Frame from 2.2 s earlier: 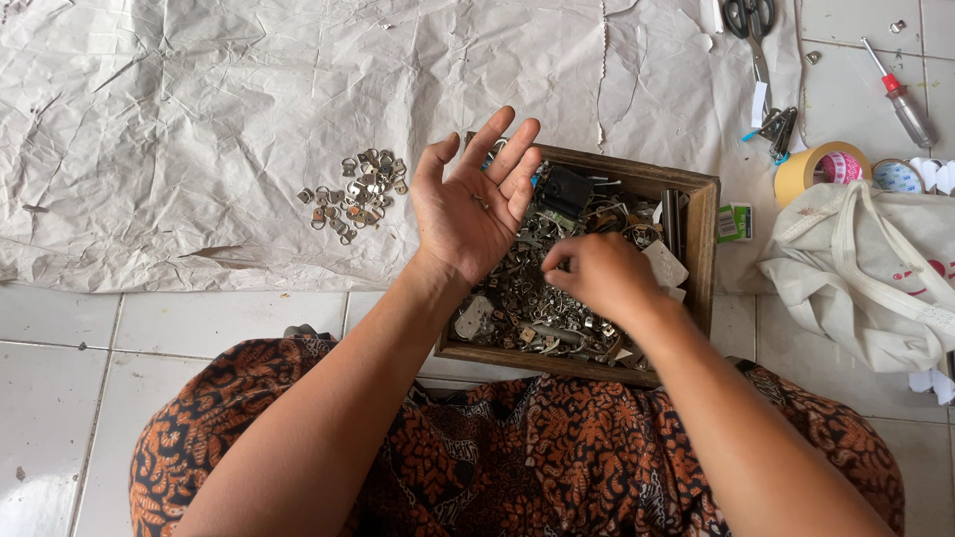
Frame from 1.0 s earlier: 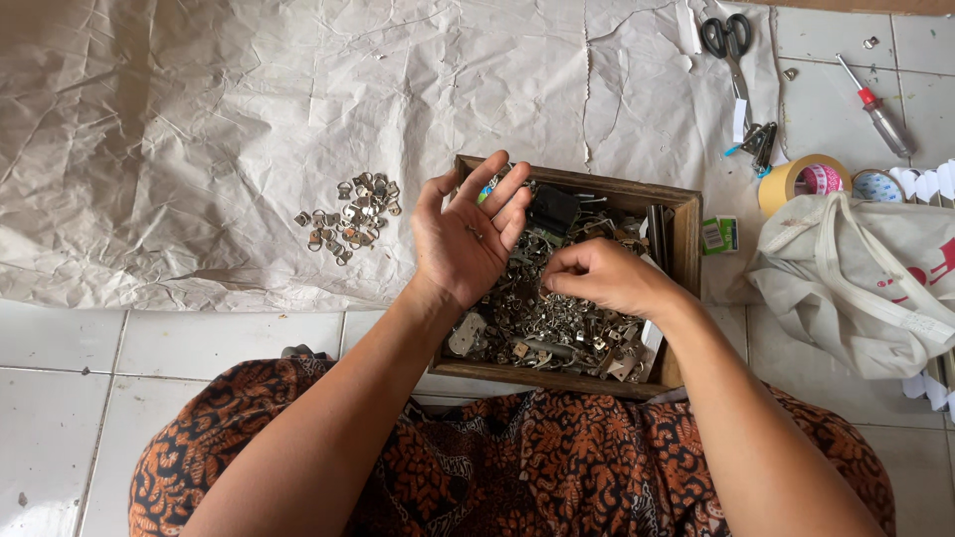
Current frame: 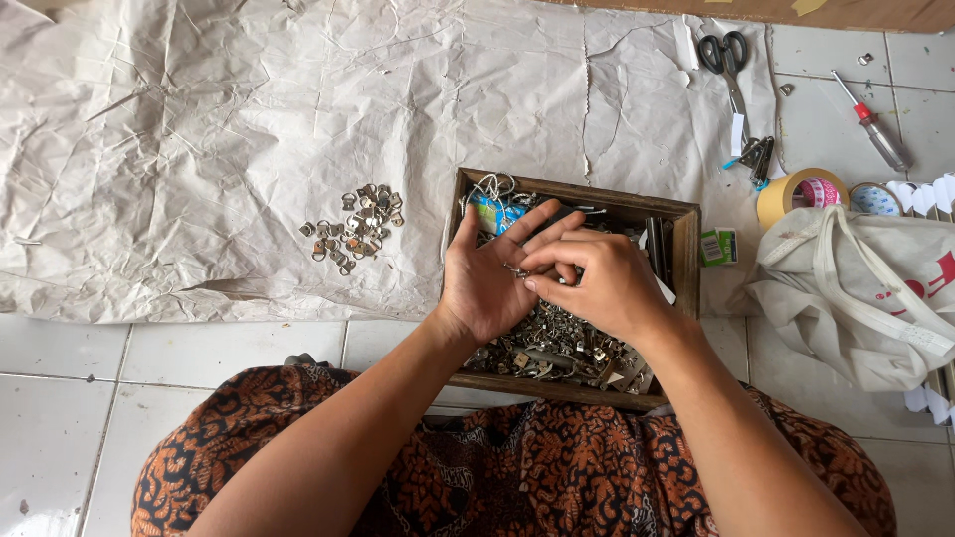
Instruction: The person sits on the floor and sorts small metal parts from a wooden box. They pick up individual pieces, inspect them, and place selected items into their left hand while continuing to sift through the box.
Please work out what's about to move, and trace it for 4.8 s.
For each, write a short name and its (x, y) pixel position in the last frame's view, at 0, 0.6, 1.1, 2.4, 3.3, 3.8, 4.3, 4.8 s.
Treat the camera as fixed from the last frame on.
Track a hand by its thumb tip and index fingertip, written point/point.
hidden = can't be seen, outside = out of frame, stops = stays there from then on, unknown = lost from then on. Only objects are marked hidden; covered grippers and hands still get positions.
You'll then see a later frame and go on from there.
bunch of small metal screws: (512, 270) (511, 265) (477, 244) (490, 263) (482, 248) (483, 249) (518, 289) (512, 274)
left hand: (470, 208)/(555, 205) (498, 202)/(554, 192) (482, 222)/(510, 160) (458, 195)/(533, 185) (460, 179)/(523, 169) (459, 179)/(525, 169) (495, 219)/(571, 225) (489, 197)/(579, 207)
right hand: (530, 281)/(524, 265) (584, 249)/(593, 243) (520, 306)/(518, 306) (551, 259)/(543, 256) (563, 317)/(570, 313) (563, 303)/(561, 302) (551, 275)/(548, 292) (623, 214)/(612, 243)

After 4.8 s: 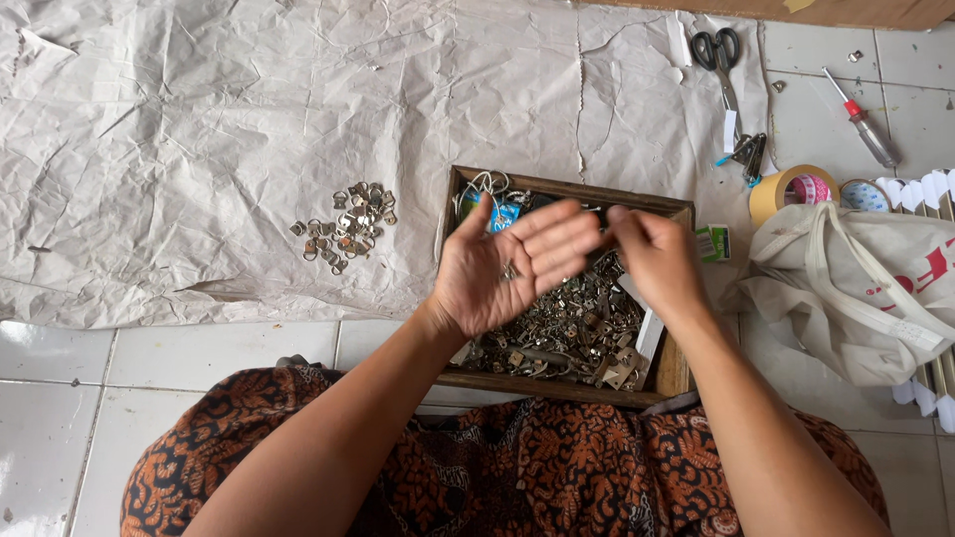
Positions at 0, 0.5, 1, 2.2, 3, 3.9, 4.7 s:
bunch of small metal screws: (509, 272) (484, 255) stops
left hand: (484, 194)/(576, 204) (450, 191)/(521, 177) stops
right hand: (619, 211)/(608, 240) (570, 301)/(570, 296) (545, 291)/(549, 291) (543, 307)/(534, 299) (562, 310)/(579, 318) (584, 313)/(573, 306) (562, 308)/(560, 309)

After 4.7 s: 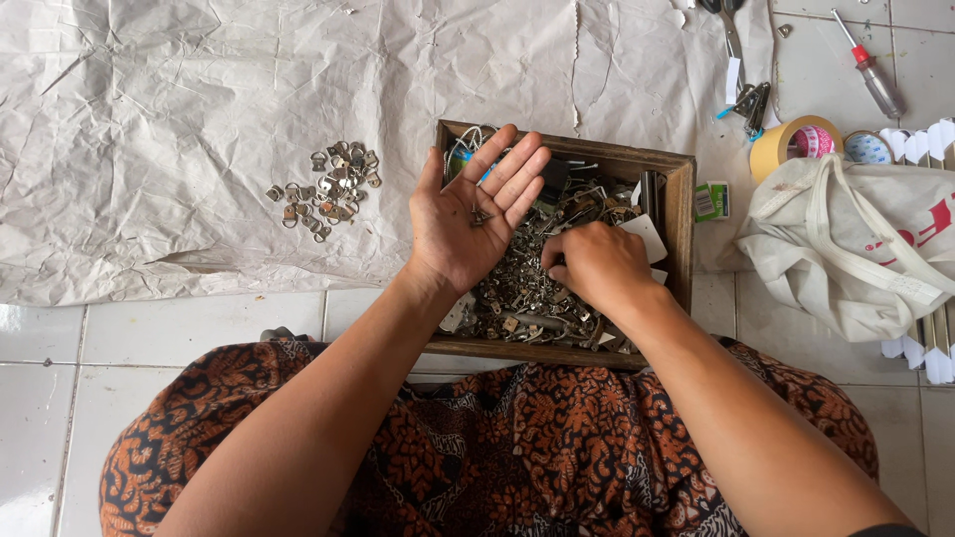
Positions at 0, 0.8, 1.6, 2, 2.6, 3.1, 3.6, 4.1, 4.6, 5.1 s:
bunch of small metal screws: (477, 218) (483, 225) (488, 233) (487, 231) (501, 248) (494, 227) (477, 218) stops
left hand: (435, 149)/(514, 128) (442, 155)/(521, 140) (450, 160)/(531, 151) (449, 160)/(530, 149) (484, 177)/(553, 179) (516, 213)/(543, 153) (468, 161)/(516, 137) (461, 158)/(507, 133) stops
right hand: (555, 271)/(553, 272) (559, 239)/(569, 246) (560, 266)/(557, 248) (559, 270)/(557, 261) (581, 193)/(559, 191) (559, 224)/(551, 230) (542, 258)/(544, 256) (544, 264)/(539, 261) (552, 266)/(551, 266) (572, 279)/(566, 273)

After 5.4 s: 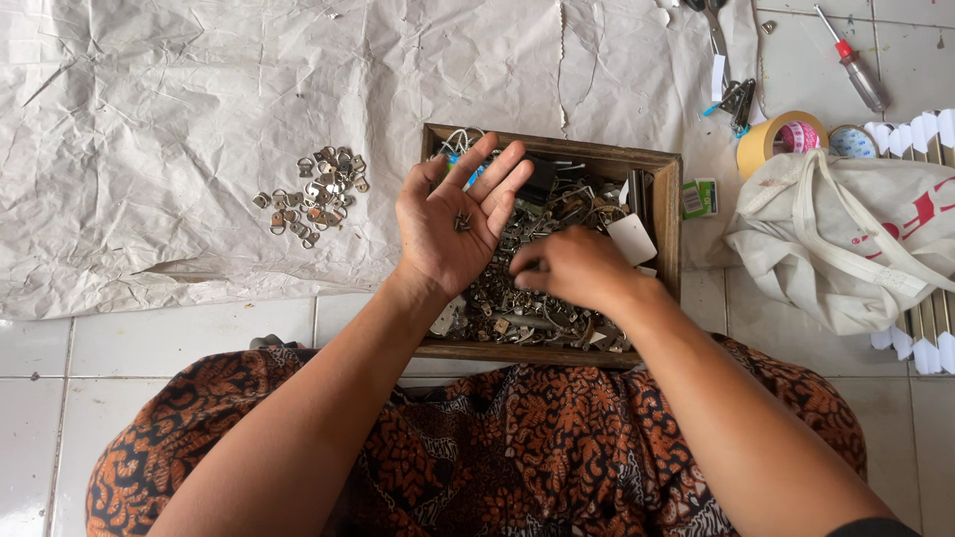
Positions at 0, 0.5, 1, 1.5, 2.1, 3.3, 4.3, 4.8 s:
right hand: (523, 272)/(514, 268) (554, 254)/(551, 246) (535, 250)/(541, 234) (541, 270)/(534, 271) (539, 277)/(539, 276) (536, 283)/(533, 283) (518, 288)/(526, 296) (525, 261)/(537, 269)

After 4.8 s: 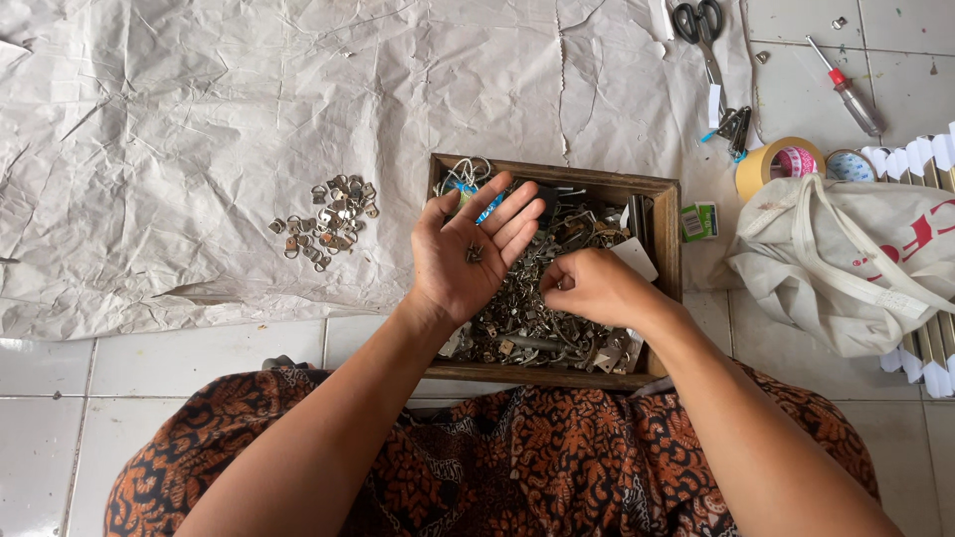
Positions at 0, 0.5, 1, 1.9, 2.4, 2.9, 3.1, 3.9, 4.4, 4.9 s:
bunch of small metal screws: (473, 254) (491, 270) (466, 239) (469, 242) (470, 247) (472, 248) (459, 233) (461, 238) (466, 245) (471, 244)
left hand: (460, 194)/(509, 175) (483, 211)/(537, 199) (442, 173)/(507, 155) (443, 177)/(508, 158) (447, 182)/(509, 166) (453, 183)/(519, 168) (433, 166)/(503, 150) (432, 172)/(501, 155) (442, 178)/(509, 164) (455, 179)/(521, 164)
right hand: (529, 286)/(541, 293) (538, 235)/(519, 249) (531, 275)/(530, 270) (522, 300)/(525, 305) (534, 275)/(538, 276) (586, 209)/(572, 215) (514, 266)/(513, 268) (516, 270)/(518, 279) (539, 242)/(530, 249) (610, 187)/(591, 204)

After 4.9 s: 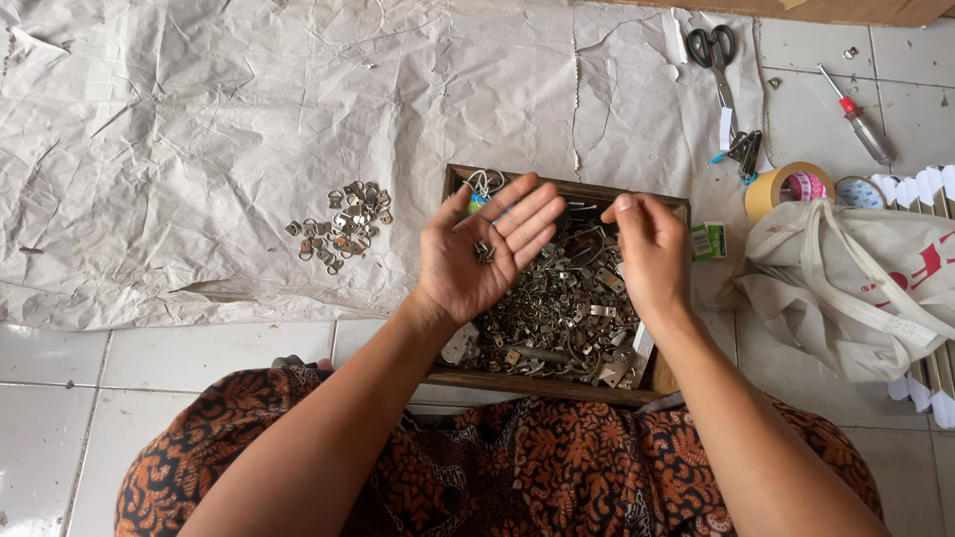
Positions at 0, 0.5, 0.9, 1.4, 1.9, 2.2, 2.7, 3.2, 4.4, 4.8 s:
left hand: (471, 188)/(535, 176) (450, 180)/(516, 165) (451, 179)/(516, 164) (450, 181)/(516, 165) (480, 204)/(543, 196) (463, 180)/(539, 174) (449, 179)/(517, 165) stops
right hand: (623, 202)/(603, 218) (566, 308)/(552, 310) (529, 292)/(529, 298) (543, 274)/(540, 292) (549, 231)/(535, 254) (590, 225)/(582, 241) (557, 292)/(546, 275) (569, 296)/(561, 272) (545, 305)/(545, 293) (536, 279)/(542, 277)

